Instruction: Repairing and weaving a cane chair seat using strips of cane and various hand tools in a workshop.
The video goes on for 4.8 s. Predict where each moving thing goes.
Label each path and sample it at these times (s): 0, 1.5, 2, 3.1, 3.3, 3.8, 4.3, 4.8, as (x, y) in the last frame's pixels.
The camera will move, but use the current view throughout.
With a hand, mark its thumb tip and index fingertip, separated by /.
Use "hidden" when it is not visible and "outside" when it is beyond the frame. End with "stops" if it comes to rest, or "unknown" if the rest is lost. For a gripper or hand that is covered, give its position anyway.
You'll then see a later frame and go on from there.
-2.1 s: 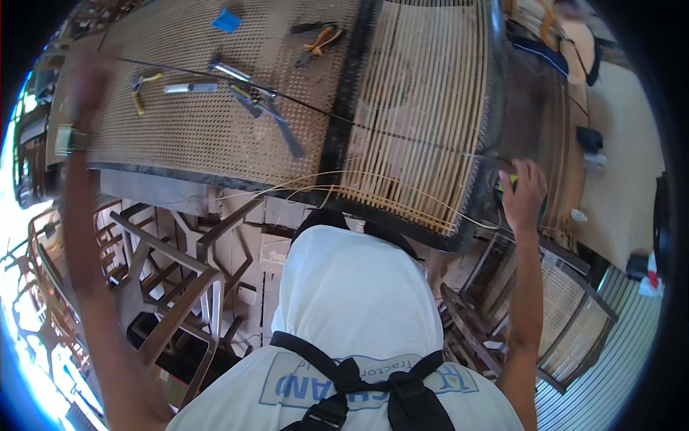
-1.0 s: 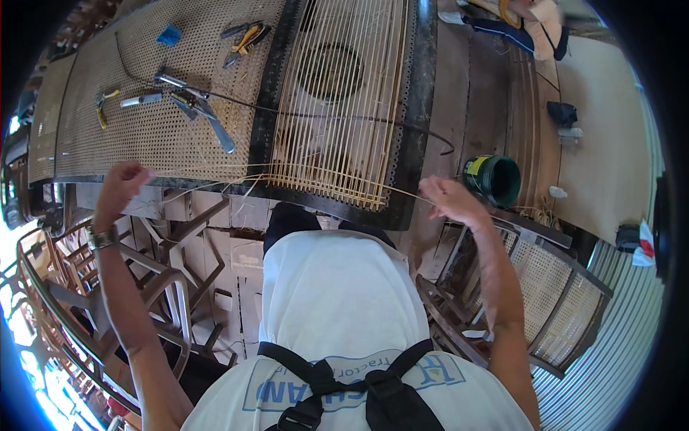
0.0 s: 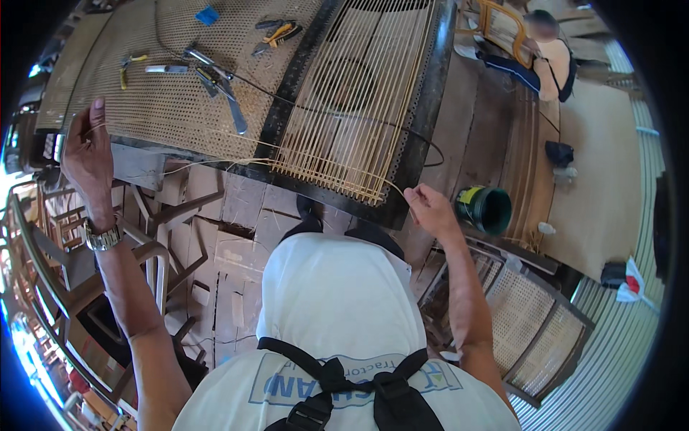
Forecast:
long pale cane strand: (291, 151) (375, 170) (333, 160) (345, 168) (345, 168) (344, 165) (350, 170) (349, 172)
left hand: (107, 104)/(102, 106) (256, 141)/(252, 141) (259, 152)/(255, 148) (268, 162)/(266, 154) (272, 162)/(271, 160) (272, 161)/(277, 139) (297, 186)/(299, 155) (304, 188)/(303, 159)
right hand: (408, 190)/(414, 198) (524, 246)/(527, 247) (426, 192)/(425, 195) (445, 194)/(448, 189) (416, 189)/(425, 194) (416, 189)/(420, 205) (417, 191)/(423, 202) (403, 191)/(415, 206)

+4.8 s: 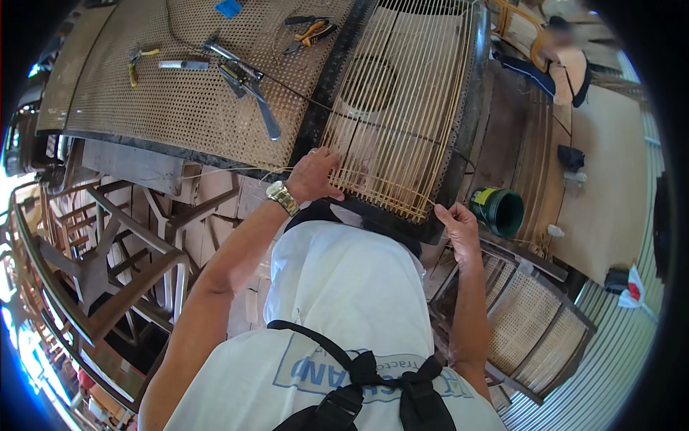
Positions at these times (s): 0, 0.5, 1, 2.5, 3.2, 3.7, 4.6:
long pale cane strand: (383, 182) (381, 182) (386, 188) (378, 189) (397, 191) (399, 197) (372, 188)
left hand: (337, 196)/(337, 167) (337, 193)/(333, 170) (368, 210)/(366, 182) (358, 215)/(372, 183) (383, 228)/(396, 186) (379, 228)/(392, 196) (398, 232)/(414, 207)
right hand: (439, 206)/(449, 221) (442, 211)/(452, 227) (435, 216)/(441, 226) (375, 207)/(382, 188) (434, 210)/(442, 225) stops

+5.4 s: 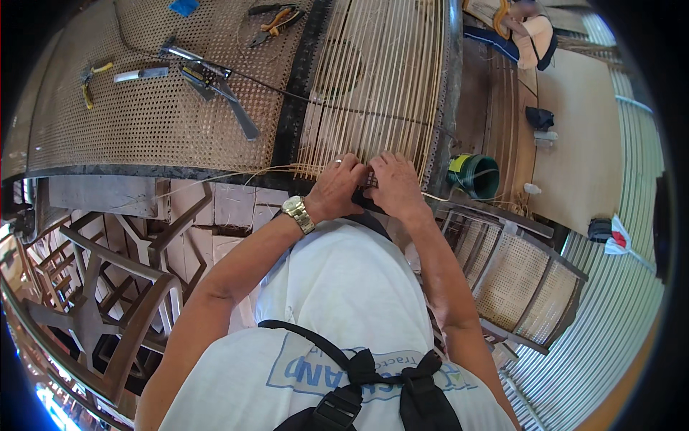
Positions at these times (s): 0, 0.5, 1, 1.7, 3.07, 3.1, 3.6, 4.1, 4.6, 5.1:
long thin dark metal weaving rod: (283, 93) (283, 93) (279, 92) (258, 96) (201, 166) (202, 166) (202, 162) (197, 148) (200, 144) (202, 145)
large broad-bladed knife: (240, 114) (240, 114) (240, 114) (240, 114) (240, 114) (240, 114) (247, 104) (303, 104) (388, 128) (374, 117)
left hand: (360, 210)/(364, 173) (361, 206)/(368, 173) (284, 93)/(283, 83) (282, 93)/(274, 84) (250, 165)/(242, 161) (255, 163)/(248, 160) (268, 168)/(265, 160) (278, 160)/(273, 156) (278, 161)/(274, 159) (273, 165)/(277, 159)
right hand: (370, 189)/(373, 166) (371, 184)/(376, 169) (434, 123)/(455, 130) (452, 138)/(458, 141) (343, 142)/(346, 131) (313, 142)/(317, 129) (258, 125)/(270, 113) (322, 117)/(327, 114) (398, 135)/(399, 143) (390, 126)/(394, 130)

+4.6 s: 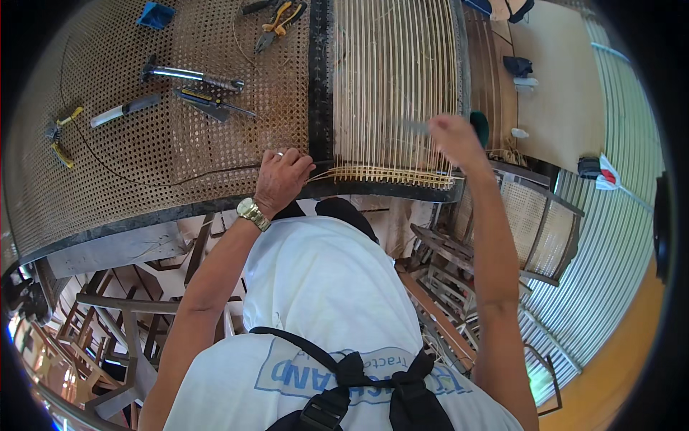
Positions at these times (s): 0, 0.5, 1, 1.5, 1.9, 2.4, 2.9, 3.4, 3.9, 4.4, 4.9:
long thin dark metal weaving rod: (228, 169) (228, 169) (216, 170) (216, 174) (219, 169) (218, 162) (216, 158) stops
large broad-bladed knife: (424, 128) (401, 116) (375, 104) (381, 126) (401, 105) (420, 111) (395, 158) (405, 160) (430, 169) (431, 165) (455, 176)
left hand: (313, 168)/(308, 167) (308, 172)/(311, 166) (300, 175)/(308, 168) (320, 176)/(318, 173) (320, 170)/(316, 167) (311, 169)/(311, 164) stops
right hand: (427, 129)/(426, 134) (423, 123)/(422, 124) (412, 124)/(410, 126) (419, 131)/(416, 138) (431, 121)/(429, 125) (441, 131)/(440, 134) (413, 161)/(413, 161) (430, 159)/(426, 159) (445, 168)/(443, 166) (451, 154)/(448, 149) (476, 171)/(475, 166)

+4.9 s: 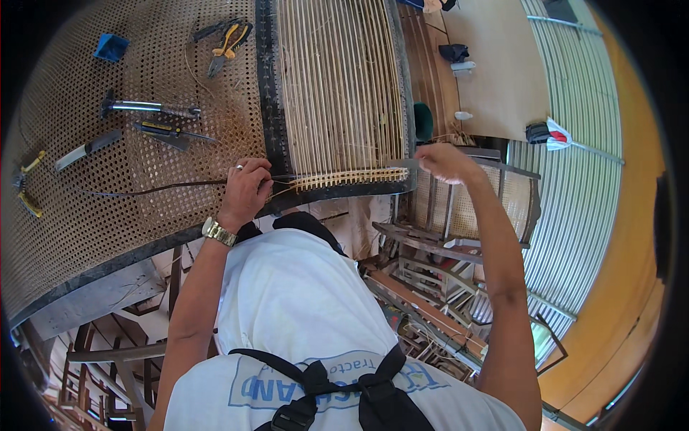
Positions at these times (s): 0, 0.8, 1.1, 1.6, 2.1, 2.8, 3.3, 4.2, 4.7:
long thin dark metal weaving rod: (181, 184) (184, 184) (181, 185) (177, 185) (179, 193) (196, 191) (215, 189) (199, 192) (193, 192)
large broad-bladed knife: (409, 164) (444, 132) (436, 127) (358, 168) (352, 126) (361, 167) (366, 182) (336, 191) (329, 202)
left hand: (268, 184)/(266, 181) (267, 185)/(265, 181) (265, 185)/(264, 181) (270, 187)/(268, 184) (271, 188)/(268, 186) (290, 161)/(280, 143) (320, 184)/(315, 182) (269, 184)/(259, 186) (287, 175)/(288, 174)
right hand: (426, 156)/(424, 152) (454, 139)/(448, 136) (450, 128)/(447, 125) (367, 162)/(367, 160) (362, 140)/(360, 142) (384, 168)/(380, 167) (337, 176)/(330, 173) (319, 181)/(312, 179) (314, 189)/(310, 181)

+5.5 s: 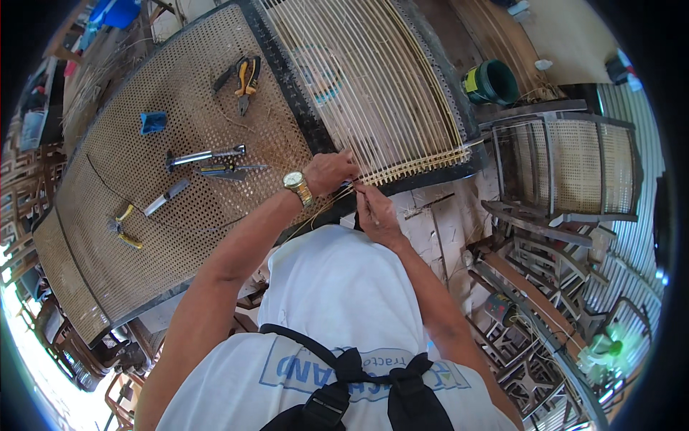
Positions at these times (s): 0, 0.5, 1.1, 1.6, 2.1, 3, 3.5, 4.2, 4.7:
long thin dark metal weaving rod: (253, 211) (253, 214) (256, 209) (283, 206) (303, 199) (293, 204) (305, 197) stops
large broad-bladed knife: (369, 209) (397, 198) (394, 194) (373, 218) (395, 202) (377, 218) (399, 202) (375, 216) (405, 204)
left hand: (350, 178)/(350, 177) (356, 176)/(357, 172) (356, 170)/(356, 169) (352, 175)/(351, 174) (360, 169)/(361, 167) (358, 173)/(359, 171) (366, 169)/(368, 165) (363, 172)/(365, 169) (368, 168)/(371, 166)
right hand: (360, 197)/(358, 188) (379, 185)/(373, 181) (375, 184)/(370, 180) (365, 200)/(361, 190) (380, 188)/(378, 182) (370, 195)/(367, 186) (385, 188)/(383, 182) (373, 197)/(370, 185) (391, 189)/(390, 183)

